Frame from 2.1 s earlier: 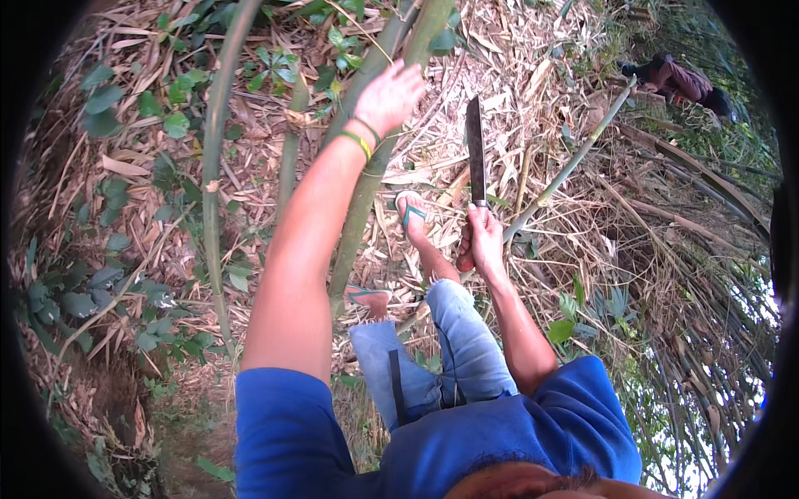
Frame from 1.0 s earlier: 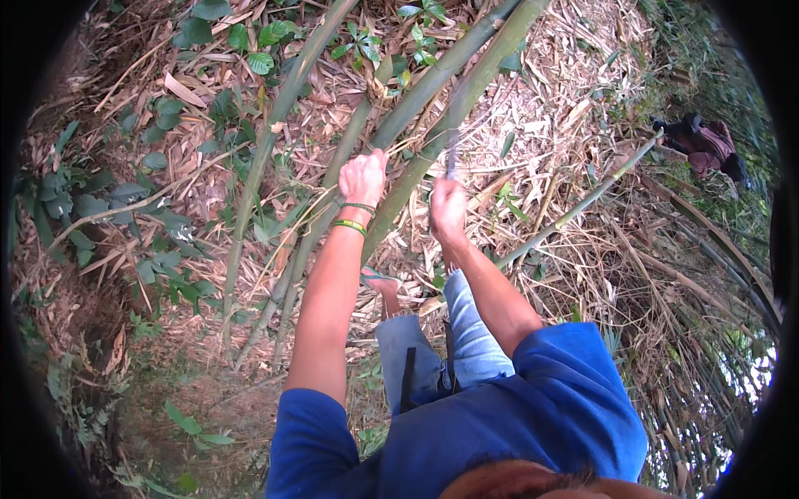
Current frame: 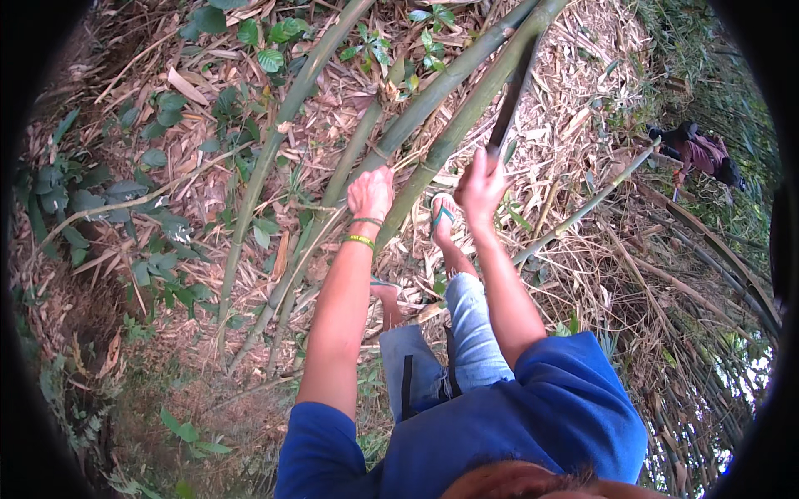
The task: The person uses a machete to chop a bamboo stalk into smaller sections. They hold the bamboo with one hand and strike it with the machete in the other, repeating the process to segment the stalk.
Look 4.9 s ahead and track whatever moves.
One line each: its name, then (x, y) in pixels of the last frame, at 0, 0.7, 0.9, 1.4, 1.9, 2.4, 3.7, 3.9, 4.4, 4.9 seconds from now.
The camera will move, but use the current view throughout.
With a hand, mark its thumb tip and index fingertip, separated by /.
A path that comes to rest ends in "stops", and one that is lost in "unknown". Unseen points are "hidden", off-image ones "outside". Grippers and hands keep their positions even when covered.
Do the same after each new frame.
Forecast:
machete with orange handle: (507, 112) (433, 186) (453, 172) (434, 197) (392, 220) (471, 122) (447, 146) (492, 110) (488, 129) (443, 178)
thin bamboo twig: (345, 203) (345, 209) (351, 213) (355, 212) (303, 259) (301, 317) (330, 352) (330, 357) (330, 357) (336, 354)
left hand: (392, 170)/(383, 178) (388, 174)/(381, 181) (383, 187)/(377, 194) (365, 202)/(363, 205) (295, 287)/(297, 291) (305, 342)/(312, 346) (337, 371)/(344, 377) stops
right hand: (479, 152)/(474, 162) (439, 196)/(440, 207) (458, 186)/(464, 206) (436, 215)/(431, 226) (400, 228)/(408, 244) (468, 127)/(458, 146) (450, 157)/(452, 177) (472, 133)/(465, 150) (462, 151)/(458, 162) (441, 182)/(439, 197)

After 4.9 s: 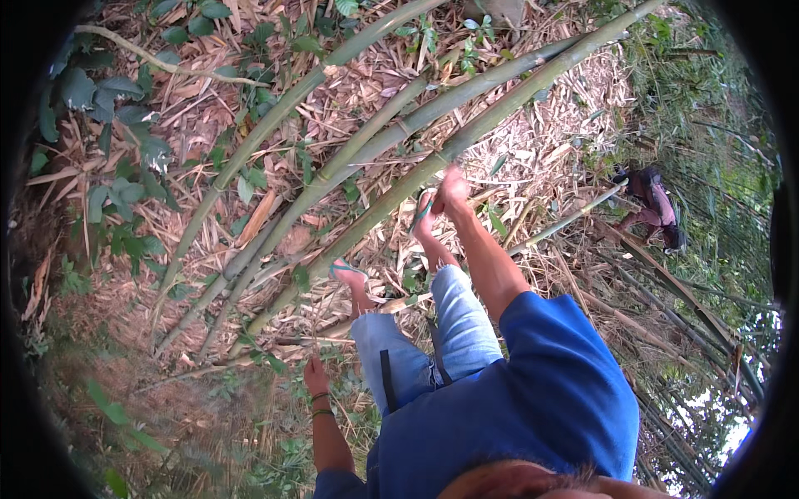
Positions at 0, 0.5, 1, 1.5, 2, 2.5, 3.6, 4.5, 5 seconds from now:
machete with orange handle: (454, 165) (438, 163) (448, 153) (407, 191) (439, 145) (422, 179) (452, 135) (461, 135) (434, 167)
thin bamboo twig: (313, 334) (319, 336) (321, 337) (324, 341) (336, 351) (341, 355) (344, 355) (338, 354) (332, 368)
left hand: (313, 359)/(319, 365) (320, 358)/(325, 365) (321, 358)/(327, 365) (326, 364)/(332, 369) (339, 367)/(348, 374) (342, 374)/(353, 380) (344, 372)/(354, 380) (339, 371)/(350, 378) (344, 379)/(348, 380)
right hand: (453, 168)/(446, 182) (434, 175)/(429, 187) (451, 157)/(446, 172) (404, 204)/(416, 206) (442, 151)/(460, 144) (442, 168)/(457, 158) (463, 120)/(464, 127) (456, 136)/(454, 143) (434, 170)/(434, 179)

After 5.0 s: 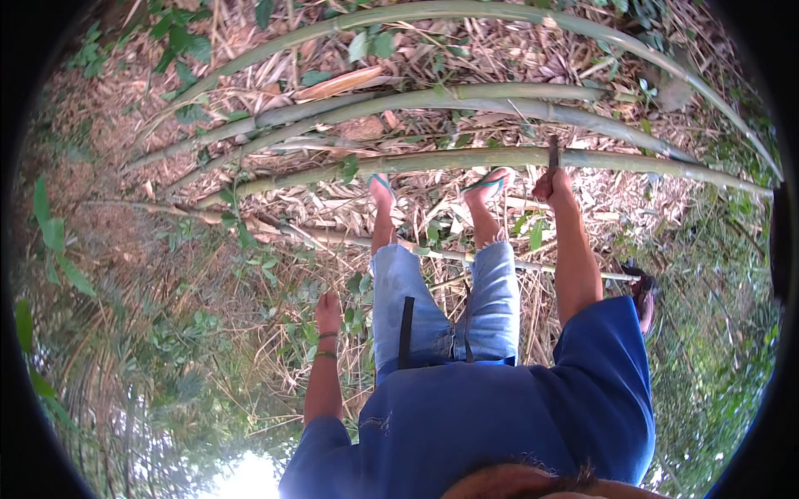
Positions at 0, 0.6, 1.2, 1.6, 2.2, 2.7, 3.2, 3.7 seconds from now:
machete with orange handle: (553, 162) (471, 189) (509, 333) (493, 321) (617, 297) (685, 209) (679, 184) (708, 210)
left hand: (332, 295)/(334, 297) (273, 266)/(271, 263) (287, 184)/(287, 171) (300, 185)/(297, 178) (479, 158)/(467, 154) (572, 168)/(557, 160) (592, 198)/(573, 193) (591, 253)/(578, 247)
right hand: (549, 164)/(547, 171) (468, 217)/(476, 224) (496, 340)/(486, 348) (478, 331)/(466, 332) (609, 302)/(595, 300) (685, 213)/(670, 205) (675, 188)/(671, 191) (704, 216)/(699, 216)

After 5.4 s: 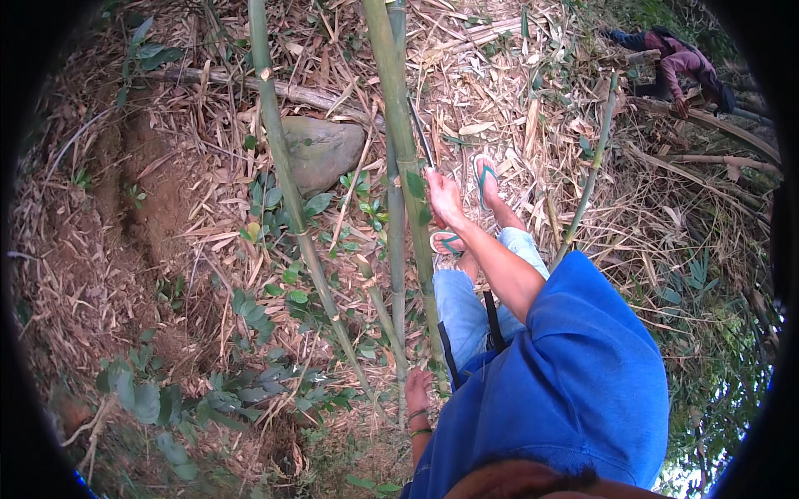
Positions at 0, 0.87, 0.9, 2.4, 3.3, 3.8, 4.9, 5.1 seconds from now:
machete with orange handle: (424, 150) (486, 122) (493, 122) (427, 137) (465, 129) (427, 163) (543, 209) (573, 247)
thin bamboo twig: hidden hidden hidden (511, 85) (560, 38) (327, 200) (346, 272) (333, 266)
left hand: (419, 373)/(420, 369) (442, 194)/(422, 179) (449, 172)/(426, 154) (482, 97)/(480, 103) (526, 53)/(525, 51) (342, 236)/(342, 242) (347, 301)/(346, 295) (339, 296)/(340, 293)
right hand: (433, 165)/(430, 185) (493, 144)/(486, 163) (500, 146)/(492, 165) (435, 199)/(435, 185) (481, 169)/(475, 188) (430, 172)/(434, 197) (542, 227)/(534, 224) (573, 265)/(568, 267)

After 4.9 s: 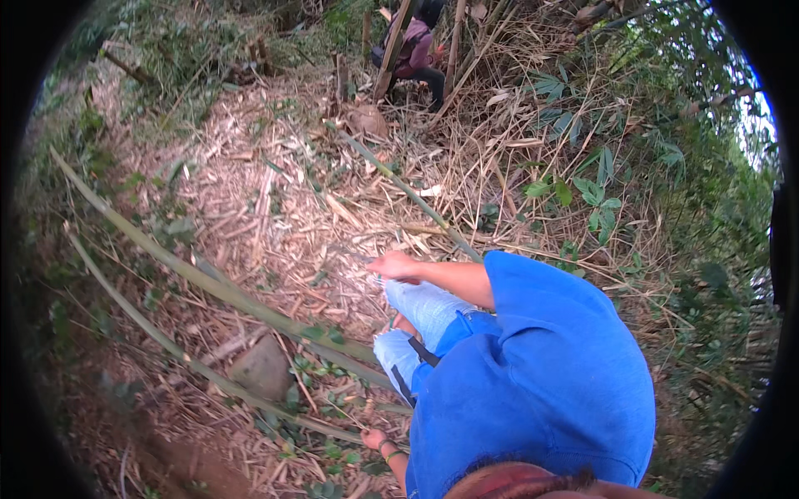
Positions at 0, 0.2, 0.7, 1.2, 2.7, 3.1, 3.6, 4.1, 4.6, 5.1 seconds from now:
machete with orange handle: (360, 258) (422, 238) (474, 232) (468, 286) (477, 301) (490, 286) (466, 316) (488, 285) (474, 262) (457, 234)
thin bamboo twig: (346, 415) (332, 420) hidden hidden hidden (213, 157) hidden hidden hidden hidden
left hand: (367, 430)/(365, 428) (356, 432)/(356, 430) (318, 385)/(318, 385) (277, 326)/(273, 323) (274, 291)/(270, 290) (239, 170)/(220, 158) (279, 305)/(275, 287) (290, 266)/(279, 262) (301, 258)/(291, 258) (277, 274)/(272, 277)
right hand: (368, 268)/(373, 269) (436, 245)/(442, 248) (484, 242)/(486, 248) (474, 287)/(477, 296) (477, 305)/(476, 314) (485, 292)/(481, 300) (464, 331)/(461, 336) (484, 297)/(476, 304) (489, 275)/(489, 284) (462, 247)/(469, 259)

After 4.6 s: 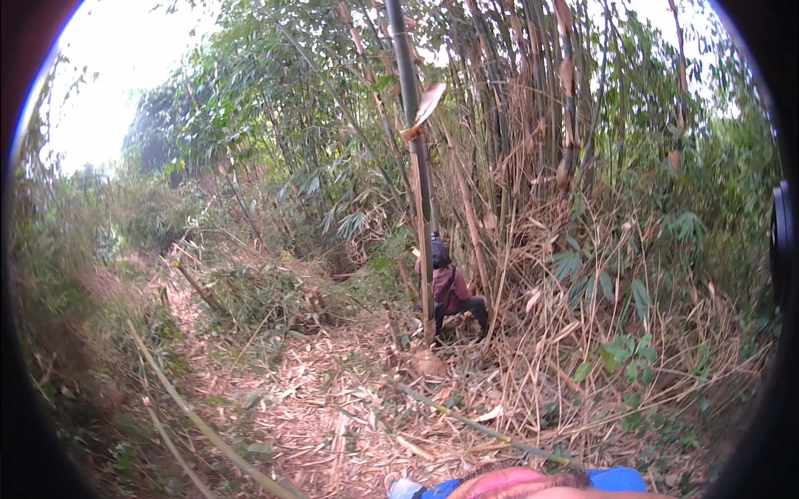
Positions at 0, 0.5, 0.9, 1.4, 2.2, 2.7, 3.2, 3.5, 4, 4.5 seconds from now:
machete with orange handle: (522, 463) (498, 448) (477, 435) (480, 456) (459, 454) (427, 428) (388, 415) (377, 403) (350, 439) (327, 436)
left hand: (372, 487)/(364, 487) outside outside outside outside outside (249, 466)/(235, 467) (244, 432)/(233, 427) (247, 413)/(247, 417) (249, 393)/(251, 396)
right hand: (540, 467)/(543, 473) (506, 456)/(515, 463) (481, 443)/(488, 454) (485, 463)/(492, 476) (455, 458)/(463, 467) (421, 432)/(431, 440) (386, 421)/(396, 425) (377, 415)/(379, 423) (346, 443)/(339, 449) (320, 441)/(315, 446)

